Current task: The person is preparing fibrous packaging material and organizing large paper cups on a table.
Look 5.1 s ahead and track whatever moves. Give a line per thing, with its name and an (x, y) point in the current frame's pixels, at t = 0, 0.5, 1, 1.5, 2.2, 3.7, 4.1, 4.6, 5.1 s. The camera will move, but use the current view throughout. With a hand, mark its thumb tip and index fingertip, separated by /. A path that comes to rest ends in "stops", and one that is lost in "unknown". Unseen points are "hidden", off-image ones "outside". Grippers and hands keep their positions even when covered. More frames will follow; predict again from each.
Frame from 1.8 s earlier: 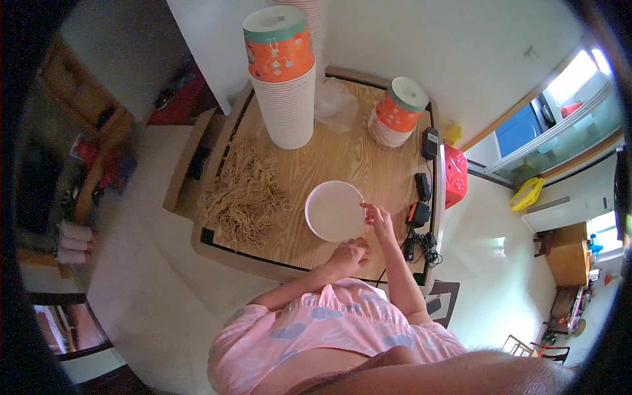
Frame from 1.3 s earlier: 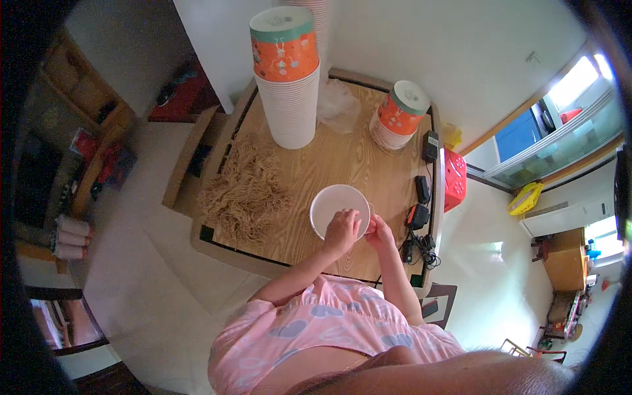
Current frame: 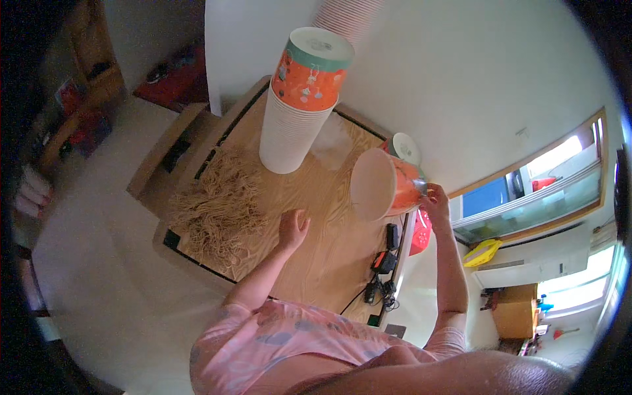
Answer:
large orange paper cup with green band: (387, 185) (422, 143) (413, 144) (401, 148) (393, 154) stops
left hand: (307, 220)/(301, 210) (302, 229)/(297, 213) (301, 229)/(296, 214) (300, 228)/(296, 214) (301, 228)/(296, 214) (299, 228)/(296, 213) (302, 225)/(299, 211) (262, 88)/(260, 88) (272, 92)/(271, 96)
right hand: (419, 198)/(425, 186) (447, 160)/(449, 146) (432, 159)/(434, 146) (418, 163)/(418, 149) (407, 167)/(406, 153) (399, 173)/(401, 156) (403, 166)/(407, 149) (344, 106)/(343, 104) (340, 102)/(337, 107)

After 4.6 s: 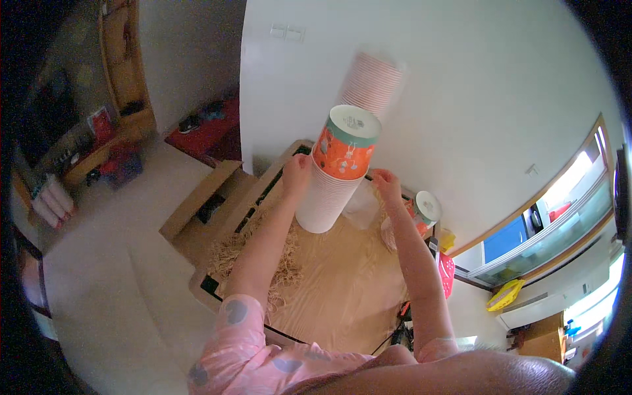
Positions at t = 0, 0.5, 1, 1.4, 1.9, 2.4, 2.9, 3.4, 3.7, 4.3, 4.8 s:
large orange paper cup with green band: (347, 142) (348, 144) (362, 120) (340, 253) (348, 297) (343, 303) stops
piece of tan twine: hidden hidden hidden hidden hidden hidden hidden (276, 248) (313, 276) (322, 317) (332, 315)
left hand: (306, 158)/(304, 158) (313, 161)/(312, 164) (320, 142)/(319, 146) (303, 249)/(311, 239) (302, 293)/(315, 262) (289, 307)/(288, 303) (270, 284)/(269, 283) (277, 235)/(280, 235) (305, 259)/(305, 258) (316, 324)/(312, 322) (312, 333)/(313, 329)
right hand: (374, 174)/(374, 172) (371, 170)/(369, 175) (389, 154)/(385, 151) (391, 258)/(387, 253) (391, 300)/(386, 300) (373, 308)/(371, 299) (367, 302)/(369, 296) (367, 301)/(367, 295) (337, 293)/(329, 289) (344, 298)/(340, 298) (348, 302)/(348, 302)

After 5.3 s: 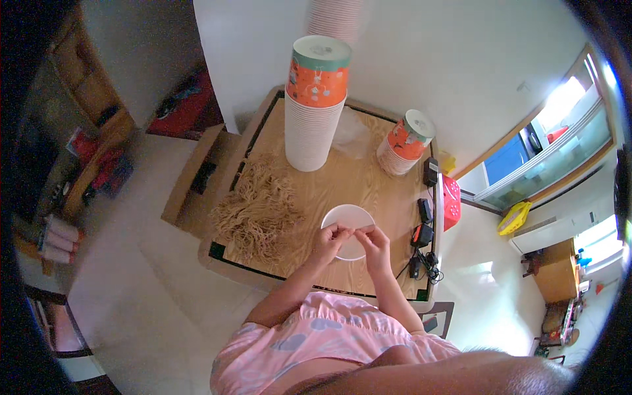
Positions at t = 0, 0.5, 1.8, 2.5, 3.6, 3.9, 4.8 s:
large orange paper cup with green band: (349, 231) (341, 252) (337, 256) stops
piece of tan twine: (354, 232) (356, 243) (349, 244) (352, 242) stops
left hand: (350, 232)/(350, 231) (345, 236)/(344, 241) (345, 245)/(345, 245) (349, 245)/(348, 244) (351, 236)/(348, 237) (351, 235)/(349, 236) (349, 240)/(349, 241)
right hand: (359, 233)/(360, 235) (367, 255)/(373, 239) (355, 245)/(352, 242) (355, 246)/(359, 245) (360, 239)/(358, 228) (360, 238)/(357, 228) (356, 240)/(354, 233)

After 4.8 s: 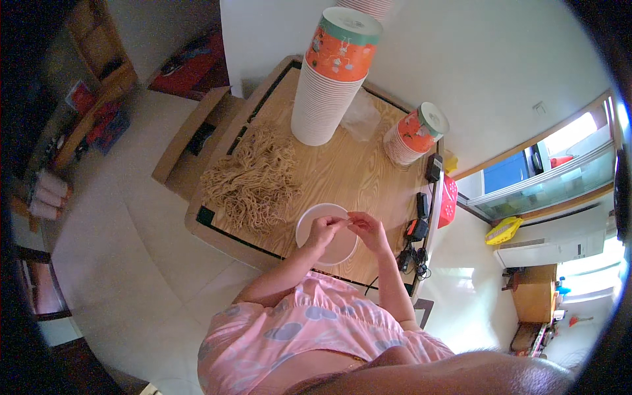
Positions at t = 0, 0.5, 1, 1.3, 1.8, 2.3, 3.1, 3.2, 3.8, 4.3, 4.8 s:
large orange paper cup with green band: (327, 234) (327, 233) (326, 232) (325, 232) (325, 232) (324, 232) (322, 234) (323, 232) (343, 250) stops
left hand: (344, 222)/(344, 224) (346, 222)/(344, 222) (342, 219)/(342, 221) (341, 218)/(341, 220) (342, 216)/(341, 218) (343, 217)/(342, 217) (350, 214)/(346, 213) (350, 213)/(347, 211) (349, 214)/(347, 214) stops

